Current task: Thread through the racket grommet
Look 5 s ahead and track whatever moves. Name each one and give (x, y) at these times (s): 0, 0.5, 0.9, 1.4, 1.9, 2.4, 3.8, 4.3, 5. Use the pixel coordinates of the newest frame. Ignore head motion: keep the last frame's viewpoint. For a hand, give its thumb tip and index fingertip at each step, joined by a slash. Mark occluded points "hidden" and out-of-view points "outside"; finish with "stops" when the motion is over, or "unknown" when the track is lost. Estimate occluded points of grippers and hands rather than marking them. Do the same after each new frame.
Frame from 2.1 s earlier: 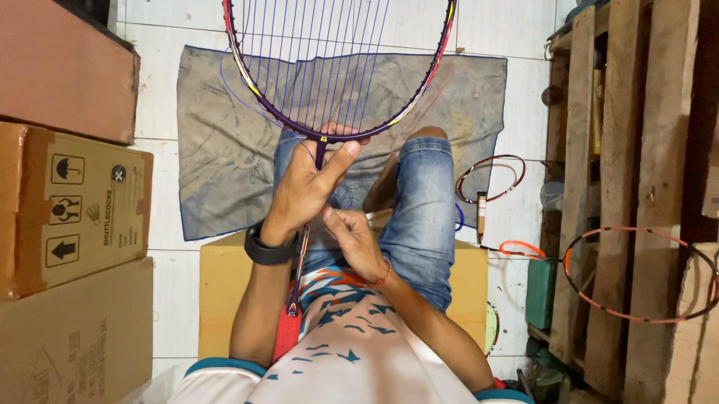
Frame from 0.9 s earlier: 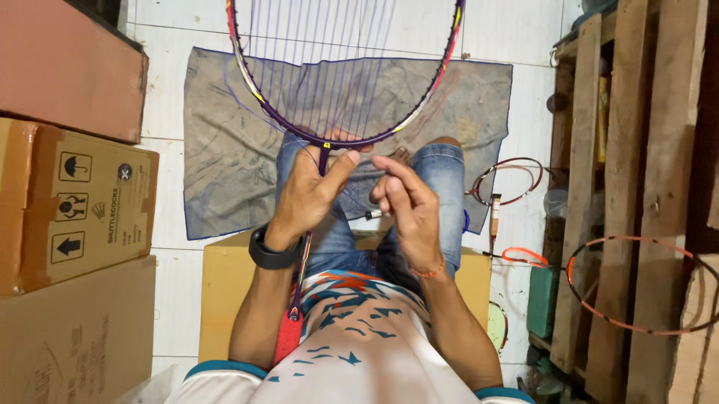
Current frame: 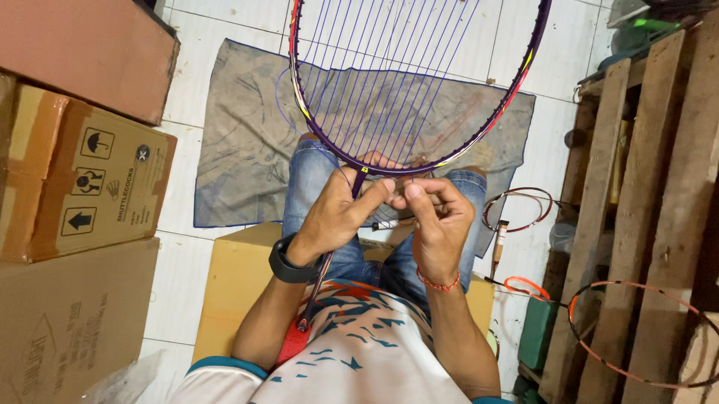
purple and red badminton racket: (384, 114) (384, 116) (383, 122) (366, 120) (360, 134) (349, 165) (343, 160) stops
purple racket string: (401, 185) (399, 180) (401, 184) (383, 183) (380, 178) (424, 86) (425, 67) (413, 70) (407, 70)
left hand: (387, 174)/(393, 171) (382, 178)/(391, 174) (380, 182)/(389, 177) (366, 179)/(377, 174) (362, 192)/(375, 186) (352, 233)/(367, 223) (353, 243)/(374, 228) (349, 246)/(362, 228) (349, 247)/(366, 233)
right hand: (408, 184)/(404, 183) (407, 180)/(403, 176) (412, 194)/(398, 198) (388, 187)/(380, 195) (382, 184)/(378, 178) (437, 76)/(436, 78) (429, 60)/(431, 60) (415, 68)/(426, 74) (410, 73)/(420, 77)

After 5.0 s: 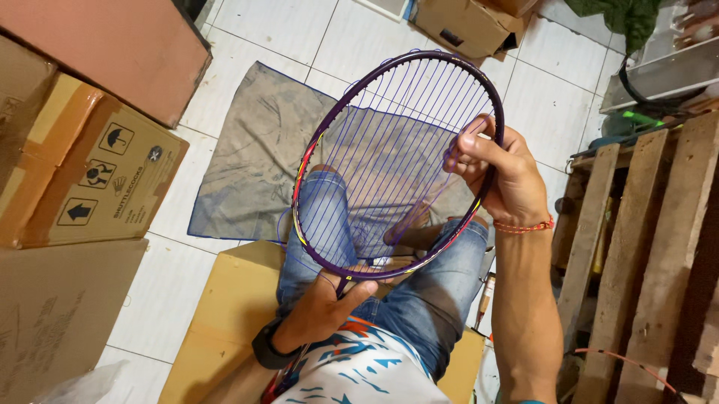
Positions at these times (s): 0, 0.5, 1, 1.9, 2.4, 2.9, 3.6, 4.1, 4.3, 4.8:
purple and red badminton racket: (377, 205) (378, 205) (378, 205) (376, 205) (376, 207) (382, 211) (379, 210) (385, 207) (397, 184) (426, 161)
purple racket string: (461, 137) (459, 137) (462, 134) (462, 132) (465, 128) (508, 109) (524, 96) (510, 112) (473, 166) (423, 242)
left hand: (376, 285)/(390, 273) (377, 284)/(392, 274) (374, 285)/(385, 273) (373, 284)/(384, 270) (375, 283)/(392, 274) (375, 287)/(387, 270) (374, 289)/(387, 277) (381, 281)/(396, 268) (399, 251)/(380, 279) (430, 221)/(431, 245)
right hand: (463, 141)/(470, 145) (461, 141)/(471, 145) (465, 134)/(472, 134) (468, 130)/(477, 139) (472, 124)/(481, 137) (527, 113)/(516, 106) (535, 104)/(545, 99) (509, 120)/(514, 118) (477, 161)/(512, 144) (415, 265)/(411, 262)

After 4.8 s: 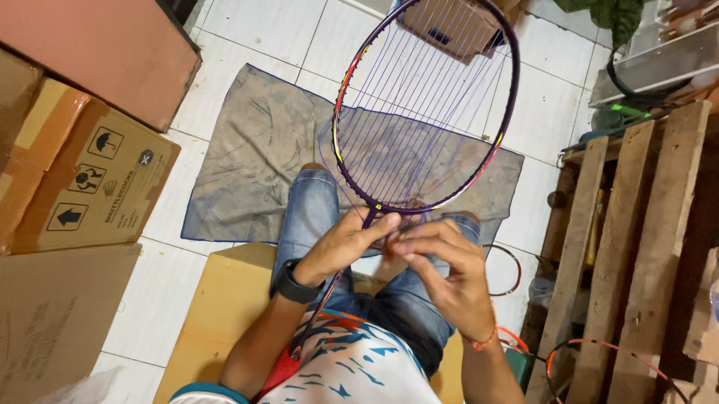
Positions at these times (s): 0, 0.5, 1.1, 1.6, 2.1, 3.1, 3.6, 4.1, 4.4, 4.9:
purple and red badminton racket: (404, 149) (411, 154) (408, 150) (342, 124) (371, 129) (382, 131) (368, 120) (380, 115) (367, 110) (383, 121)
purple racket string: (404, 230) (430, 201) (425, 207) (419, 210) (404, 210) (421, 197) (431, 211) (422, 183) (404, 189) (405, 197)
left hand: (410, 209)/(412, 233) (410, 226)/(426, 221) (403, 228)/(404, 249) (345, 201)/(360, 200) (364, 209)/(372, 218) (382, 204)/(375, 236) (373, 191)/(375, 215) (388, 185)/(375, 226) (368, 186)/(374, 194) (381, 193)/(363, 234)
right hand: (397, 253)/(393, 250) (435, 202)/(432, 194) (432, 221)/(419, 220) (428, 218)/(428, 230) (406, 211)/(402, 241) (441, 200)/(424, 215) (438, 214)/(452, 210) (424, 187)/(424, 184) (409, 189)/(413, 213) (410, 199)/(410, 229)

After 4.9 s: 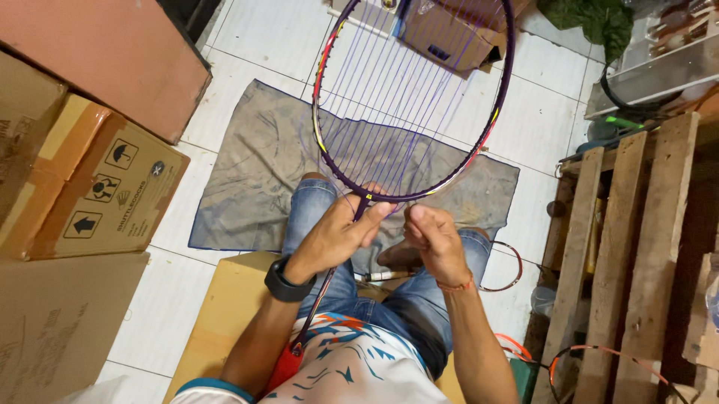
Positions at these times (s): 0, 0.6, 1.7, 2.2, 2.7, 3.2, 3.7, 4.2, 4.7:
purple and red badminton racket: (391, 135) (379, 128) (378, 121) (361, 118) (383, 123) (370, 121) (337, 114) (324, 111) (362, 117)
purple racket string: (410, 205) (407, 203) (399, 219) (399, 206) (410, 200) (406, 191) (396, 210) (398, 211) (397, 201)
left hand: (389, 199)/(373, 238) (381, 192)/(372, 232) (377, 188)/(384, 197) (367, 187)/(376, 197) (388, 188)/(379, 228) (371, 186)/(377, 206) (346, 186)/(357, 194) (338, 181)/(350, 188) (366, 187)/(370, 202)
right hand: (415, 207)/(415, 236) (415, 201)/(407, 228) (401, 233)/(406, 237) (407, 211)/(409, 228) (417, 199)/(404, 220) (419, 215)/(412, 186) (404, 228)/(406, 218) (412, 222)/(413, 227) (402, 200)/(402, 224)

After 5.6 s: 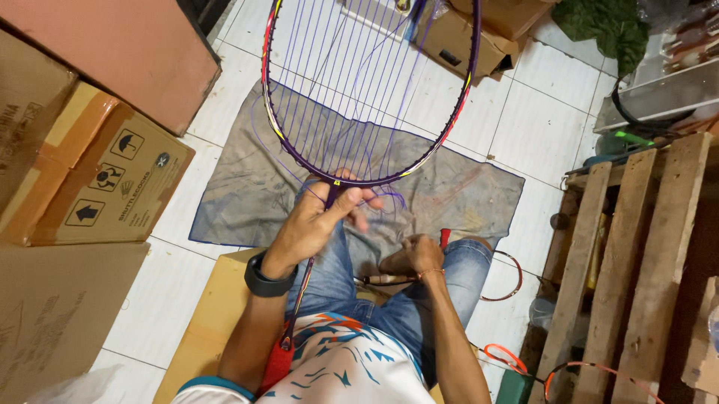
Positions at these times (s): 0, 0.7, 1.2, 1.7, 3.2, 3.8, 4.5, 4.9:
purple and red badminton racket: (355, 119) (424, 147) (504, 150) (499, 150) (602, 173) (514, 160) (436, 122) (437, 125)
purple racket string: (395, 215) (428, 209) (489, 217) (487, 222) (552, 249) (492, 238) (443, 220) (449, 207)
left hand: (361, 188)/(372, 201) (310, 155)/(326, 166) (339, 188)/(325, 182) (454, 226)/(469, 184) (295, 162)/(295, 158) (427, 145)/(401, 68) (442, 194)/(432, 197) (430, 192)/(421, 204)
right hand: (408, 236)/(409, 239) (473, 179)/(441, 198) (564, 195)/(523, 211) (555, 197)/(516, 215) (635, 232)/(591, 248) (559, 207)/(519, 224) (463, 224)/(449, 240) (461, 209)/(455, 238)

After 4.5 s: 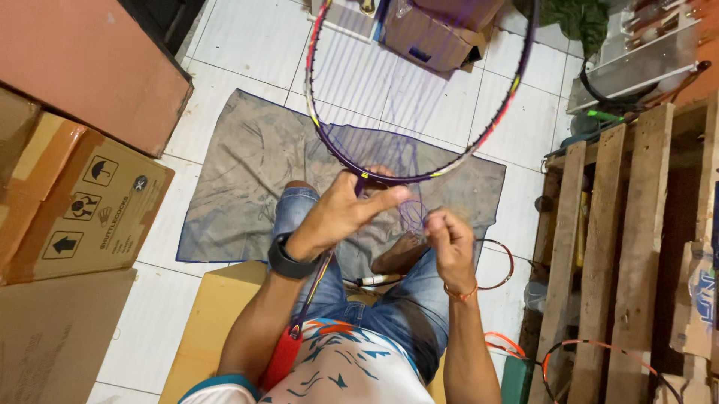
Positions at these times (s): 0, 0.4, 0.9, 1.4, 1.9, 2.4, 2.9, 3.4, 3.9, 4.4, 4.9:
purple and red badminton racket: (391, 117) (394, 120) (366, 109) (380, 131) (389, 143) (375, 192) (381, 209) stops
purple racket string: (416, 213) (420, 199) (350, 248) (424, 212) (416, 213) (458, 185) (480, 153) stops
left hand: (404, 187)/(396, 190) (395, 186)/(387, 199) (382, 181)/(384, 170) (393, 207)/(403, 203) (390, 225)/(399, 222) (373, 268)/(379, 276) (372, 280)/(383, 285) (377, 281)/(390, 284) (377, 281)/(386, 288) (379, 280)/(391, 285) (379, 279)/(391, 285)
right hand: (434, 215)/(424, 232) (431, 201)/(428, 229) (338, 259)/(341, 269) (421, 219)/(418, 218) (418, 211)/(414, 202) (468, 178)/(464, 181) (489, 155)/(493, 158) (491, 155)/(494, 155) (485, 156)/(493, 158) (490, 154)/(496, 153) (487, 155)/(496, 152)

